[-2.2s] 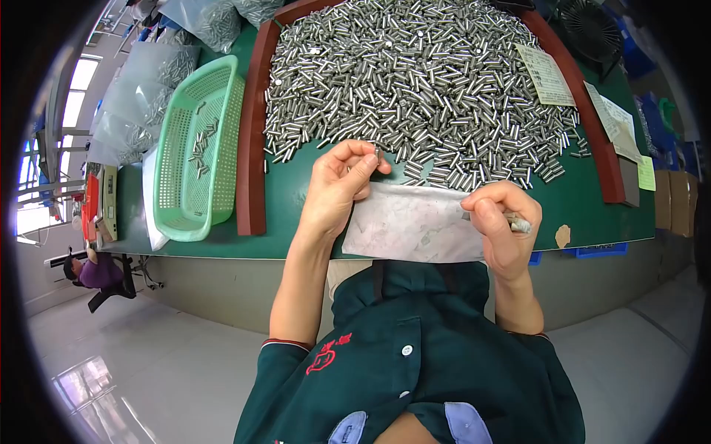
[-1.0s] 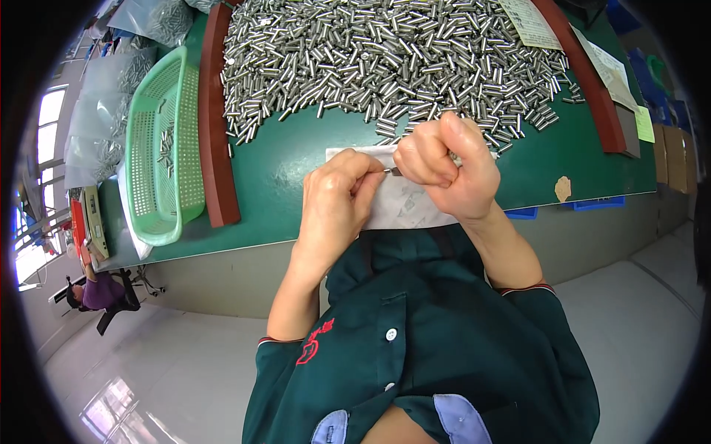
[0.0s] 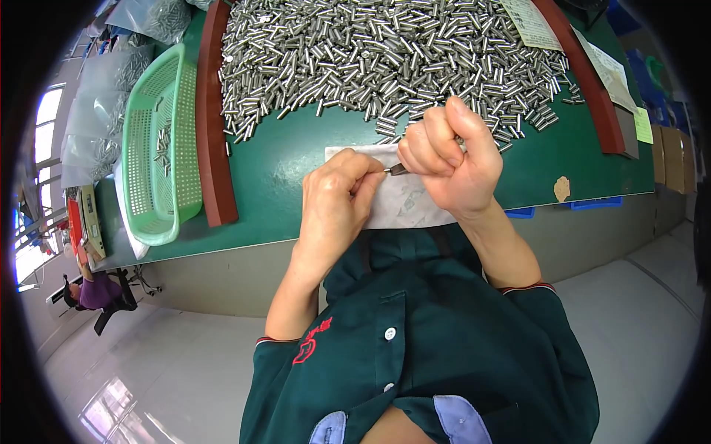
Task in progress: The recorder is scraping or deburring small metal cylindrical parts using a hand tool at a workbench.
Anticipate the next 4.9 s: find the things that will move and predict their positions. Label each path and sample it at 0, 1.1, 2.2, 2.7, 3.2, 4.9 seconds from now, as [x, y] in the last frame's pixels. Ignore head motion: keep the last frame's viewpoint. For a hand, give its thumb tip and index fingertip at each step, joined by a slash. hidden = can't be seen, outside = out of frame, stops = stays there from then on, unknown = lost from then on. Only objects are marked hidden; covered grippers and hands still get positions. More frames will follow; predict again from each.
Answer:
metal scraper with taped handle: [429, 158] [458, 160] [457, 157] [455, 156] [457, 157] hidden
small metal cylinder: [384, 170] [327, 141] hidden hidden hidden hidden
left hand: [374, 175]/[372, 173] [312, 138]/[326, 126] [304, 126]/[308, 126] [301, 129]/[311, 120] [363, 137]/[352, 139] [321, 122]/[334, 112]
right hand: [452, 100]/[456, 158] [490, 105]/[490, 160] stops

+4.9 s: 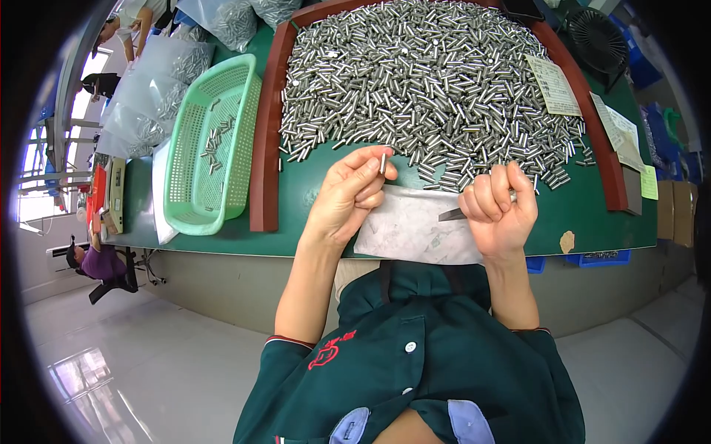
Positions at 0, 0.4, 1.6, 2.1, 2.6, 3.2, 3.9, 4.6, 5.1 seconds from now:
metal scraper with taped handle: hidden [480, 207] [479, 208] [479, 209] [480, 205] [480, 200] [477, 209] outside hidden
left hand: [374, 161]/[385, 154] [364, 155]/[383, 156] [414, 176]/[415, 171] [382, 165]/[384, 165] [373, 159]/[385, 157] [414, 172]/[414, 166] [384, 148]/[390, 151] [277, 100]/[289, 91] [284, 99]/[297, 89]

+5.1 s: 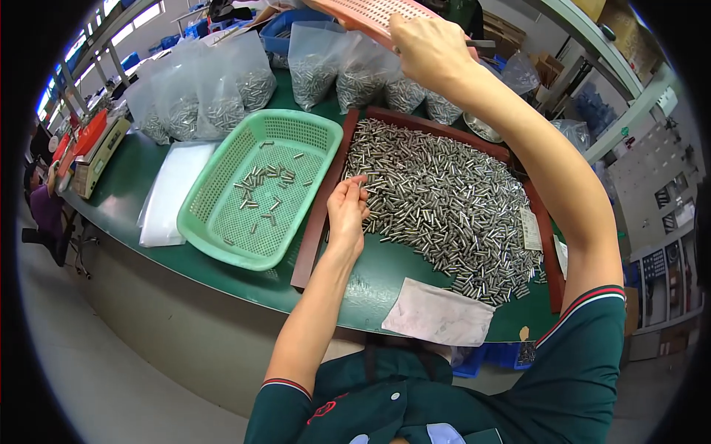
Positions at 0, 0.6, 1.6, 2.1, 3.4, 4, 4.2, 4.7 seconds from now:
metal scraper with taped handle: [467, 43] [397, 89] [352, 112] [350, 111] [361, 106] [363, 106] [361, 104] [385, 94]
pink plastic basket: [383, 19] [228, 8] hidden hidden hidden hidden hidden hidden
left hand: [351, 183]/[363, 180] [357, 193]/[368, 190] [361, 243]/[361, 237] [287, 286]/[286, 277] [310, 286]/[289, 272] [306, 286]/[286, 269] [307, 284]/[287, 267] [291, 283]/[280, 270]
right hand: [401, 43]/[401, 35] [394, 93]/[389, 90] [358, 117]/[344, 119] [355, 115]/[342, 116] [363, 108]/[346, 106] [364, 112]/[344, 111] [360, 109]/[350, 103] [379, 105]/[368, 94]

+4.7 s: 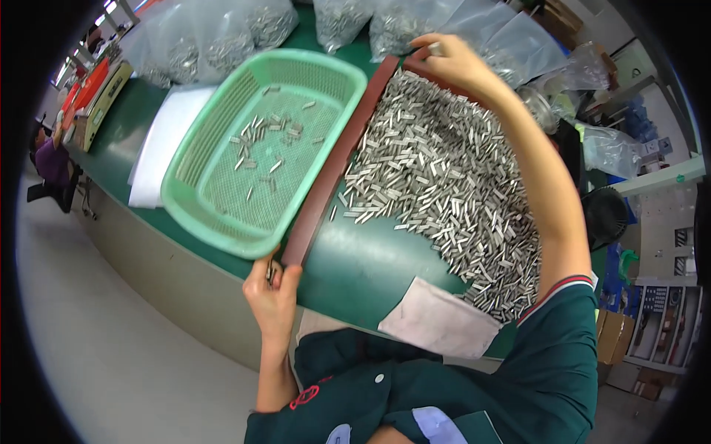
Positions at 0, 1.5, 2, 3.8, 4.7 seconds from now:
metal scraper with taped handle: [435, 49] [542, 365] [510, 347] stops
left hand: [286, 264]/[276, 246] [258, 144]/[242, 109] [450, 293]/[451, 289] [443, 276]/[449, 279] [454, 304]/[452, 297]
right hand: [427, 61]/[414, 44] [550, 352]/[555, 348] [517, 332]/[512, 326] [508, 334]/[504, 328] unknown

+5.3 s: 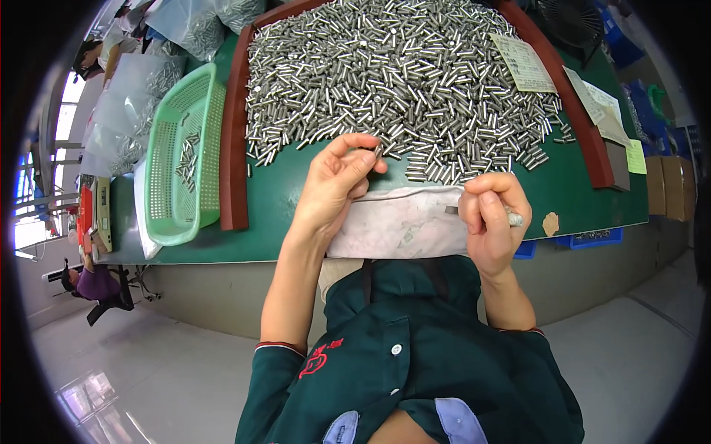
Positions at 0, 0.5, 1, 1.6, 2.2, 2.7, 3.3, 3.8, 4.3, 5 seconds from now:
metal scraper with taped handle: [488, 215] [488, 213] [487, 214] [489, 216] hidden hidden [432, 204] [440, 208] stops
small metal cylinder: [378, 150] [371, 151] [379, 154] [389, 203] [402, 210] [401, 210] [399, 208] [363, 198] hidden hidden
left hand: [369, 155]/[374, 148] [363, 150]/[376, 144] [372, 159]/[376, 150] [383, 208]/[383, 199] [388, 213]/[387, 211] [388, 211]/[386, 210] [389, 210]/[391, 205] [355, 198]/[363, 192] [363, 161]/[357, 168] [349, 159]/[357, 151]
right hand: [483, 195]/[466, 189] [484, 194]/[467, 189] [483, 195]/[466, 190] [554, 194]/[495, 226] unknown

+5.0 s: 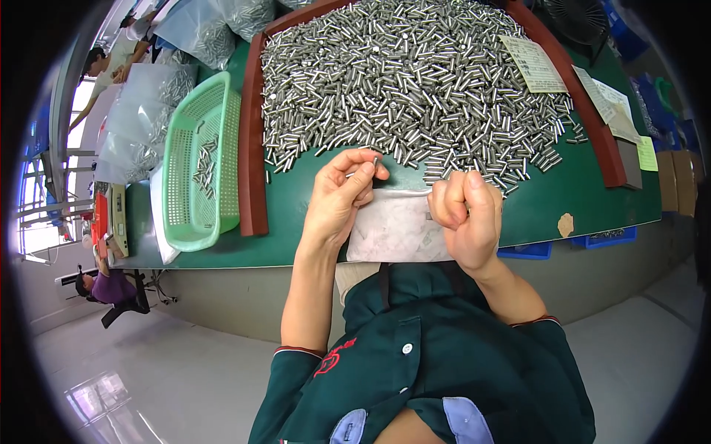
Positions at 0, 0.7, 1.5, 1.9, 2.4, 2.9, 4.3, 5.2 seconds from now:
left hand: [368, 165]/[376, 156] [342, 145]/[356, 161] [349, 138]/[350, 141] [356, 148]/[357, 136] [350, 145]/[361, 135] [317, 132]/[341, 146] [329, 141]/[337, 140] [350, 153]/[348, 151]

